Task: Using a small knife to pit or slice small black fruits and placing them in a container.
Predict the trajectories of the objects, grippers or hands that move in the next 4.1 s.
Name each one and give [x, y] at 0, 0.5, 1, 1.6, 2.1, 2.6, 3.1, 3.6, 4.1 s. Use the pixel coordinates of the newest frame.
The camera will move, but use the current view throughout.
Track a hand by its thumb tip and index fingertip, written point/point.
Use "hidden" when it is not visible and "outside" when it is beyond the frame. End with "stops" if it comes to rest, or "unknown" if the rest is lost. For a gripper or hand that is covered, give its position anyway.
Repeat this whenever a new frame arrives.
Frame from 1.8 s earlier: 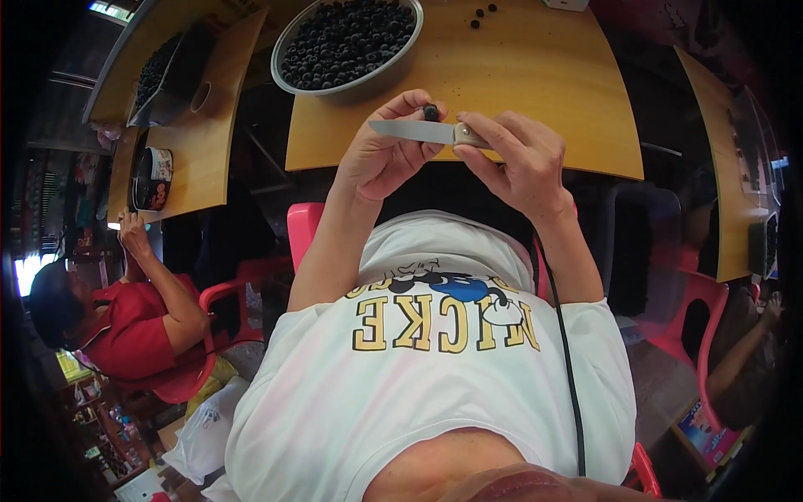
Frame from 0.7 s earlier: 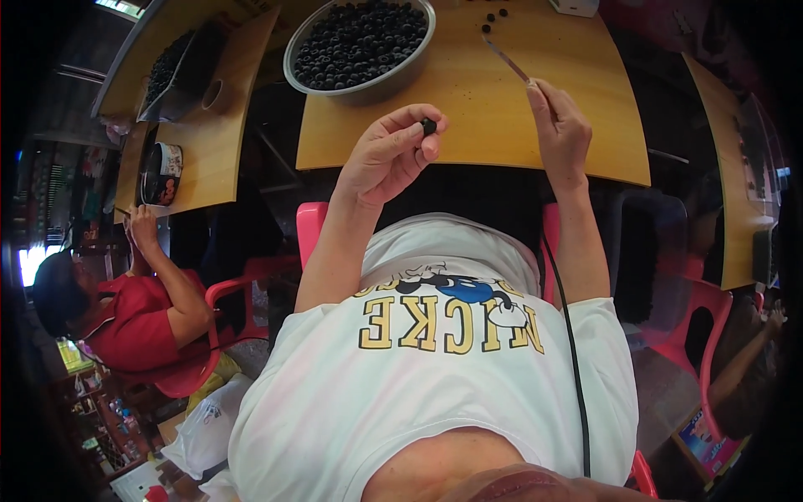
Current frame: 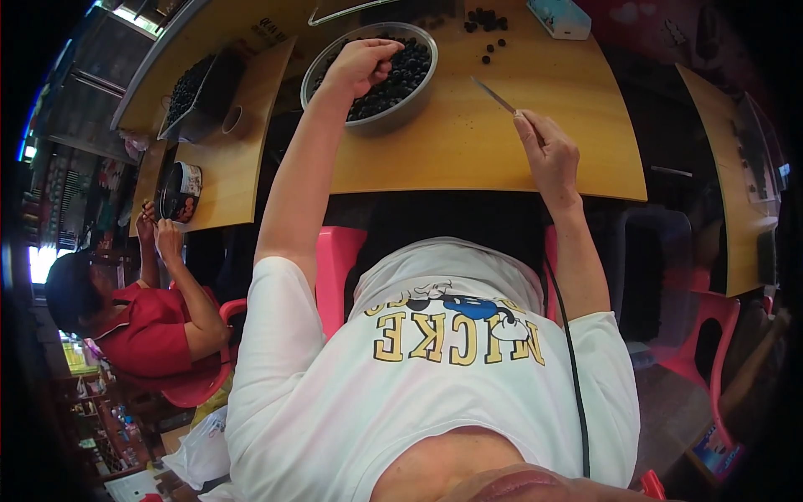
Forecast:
small knife with pale handle: [512, 110] [513, 109] [474, 140] [464, 182] [462, 156] [461, 160] [529, 102] [521, 109] [522, 106]
small black fruit: hidden hidden [465, 154] [462, 146] [446, 141] [438, 145] [421, 146] hidden hidden
left hand: [396, 46]/[399, 46] [403, 49]/[408, 47] [461, 144]/[474, 139] [445, 143]/[459, 135] [428, 141]/[441, 132] [423, 146]/[425, 132] [410, 143]/[425, 131] [352, 1]/outside [388, 63]/[383, 58]
right hand: [519, 121]/[524, 114] [521, 120]/[524, 112] [482, 151]/[478, 134] [481, 169]/[478, 153] [478, 165]/[479, 143] [477, 164]/[475, 145] [536, 112]/[537, 106] [533, 119]/[533, 115] [532, 115]/[530, 111]

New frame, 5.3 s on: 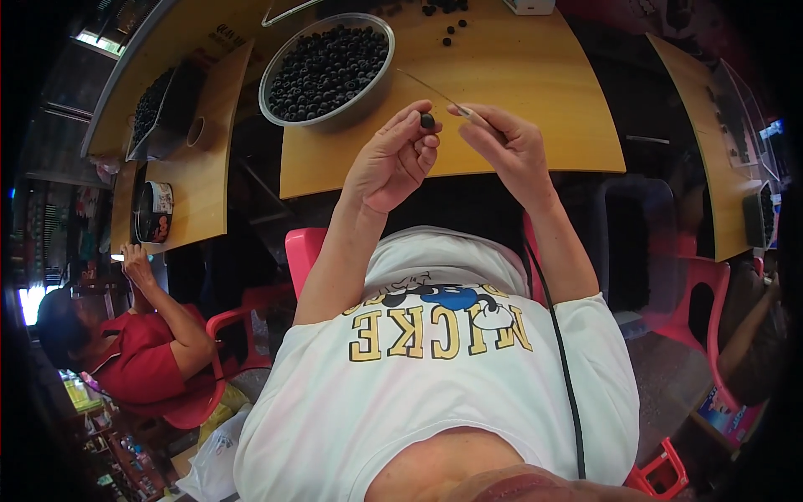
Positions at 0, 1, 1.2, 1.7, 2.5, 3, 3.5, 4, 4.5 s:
small knife with pale handle: [457, 107] [433, 139] [434, 137] [445, 119] [499, 86] [498, 87] [457, 132] [450, 147] [440, 149]
small black fruit: [427, 120] [418, 119] [418, 121] [412, 133] hidden hidden hidden hidden hidden
small black fruit: hidden hidden hidden hidden hidden hidden [446, 151] [448, 137] [416, 130]
left hand: [409, 117]/[423, 109] [398, 120]/[412, 110] [397, 128]/[411, 113] [394, 138]/[395, 122] [318, 95]/[324, 85] [339, 78]/[343, 71] [438, 142]/[447, 125] [434, 140]/[442, 136] [400, 130]/[415, 118]
right hand: [464, 126]/[453, 109] [444, 151]/[448, 127] [445, 146]/[451, 122] [459, 131]/[465, 110] [509, 91]/[502, 88] [506, 94]/[499, 87] [458, 145]/[454, 139] [454, 154]/[453, 132] [450, 164]/[454, 138]

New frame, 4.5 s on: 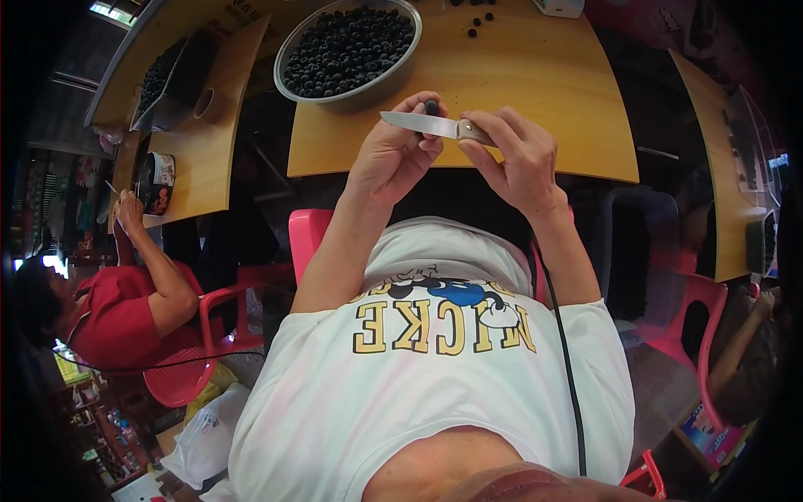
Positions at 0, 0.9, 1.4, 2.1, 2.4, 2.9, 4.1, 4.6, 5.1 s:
small knife with pale handle: [454, 128] [452, 127] [531, 78] [518, 79] [514, 77] [477, 107] [452, 129] [505, 81] [511, 81]
small black fruit: [432, 108] [426, 113] [425, 125] hidden hidden hidden hidden hidden hidden
small black fruit: hidden hidden hidden hidden hidden [441, 104] [427, 113] [420, 125] hidden
left hand: [415, 106]/[431, 96] [410, 118]/[416, 109] [414, 124]/[424, 113] [326, 52]/[332, 49] [331, 64]/[332, 55] [427, 98]/[437, 96] [405, 112]/[420, 106] [403, 124]/[409, 114] [394, 32]/[410, 38]
right hand: [464, 144]/[470, 118] [464, 139]/[469, 119] [535, 90]/[536, 81] [525, 88]/[520, 88] [525, 85]/[519, 84] [469, 124]/[472, 99] [461, 139]/[466, 112] [501, 98]/[510, 87] [520, 91]/[519, 89]

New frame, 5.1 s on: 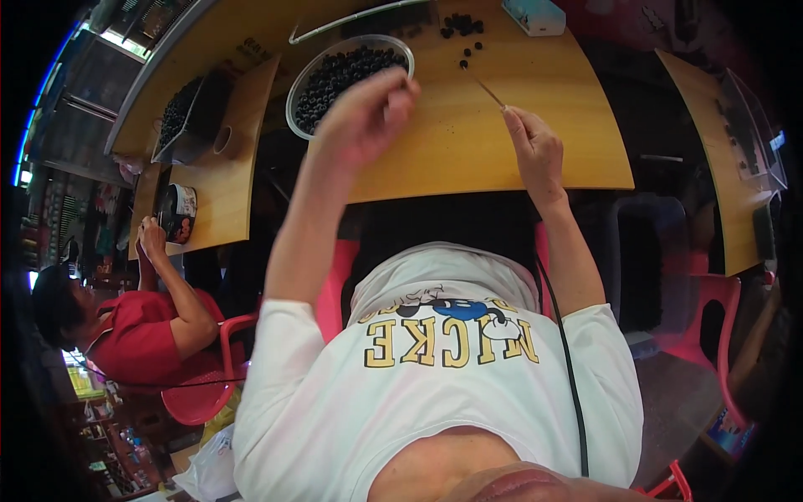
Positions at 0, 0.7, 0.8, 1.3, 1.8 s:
small knife with pale handle: [502, 105] [501, 105] [501, 107] [494, 112] [470, 136]
small black fruit: hidden hidden hidden [410, 107] [459, 147]
left hand: [388, 71]/[404, 75] [348, 82]/[350, 73] [349, 85]/[352, 75] [397, 107]/[402, 95] [444, 142]/[454, 139]
right hand: [511, 114]/[511, 111] [508, 114]/[508, 113] [507, 115]/[507, 114] [502, 120]/[499, 118] [469, 155]/[468, 139]

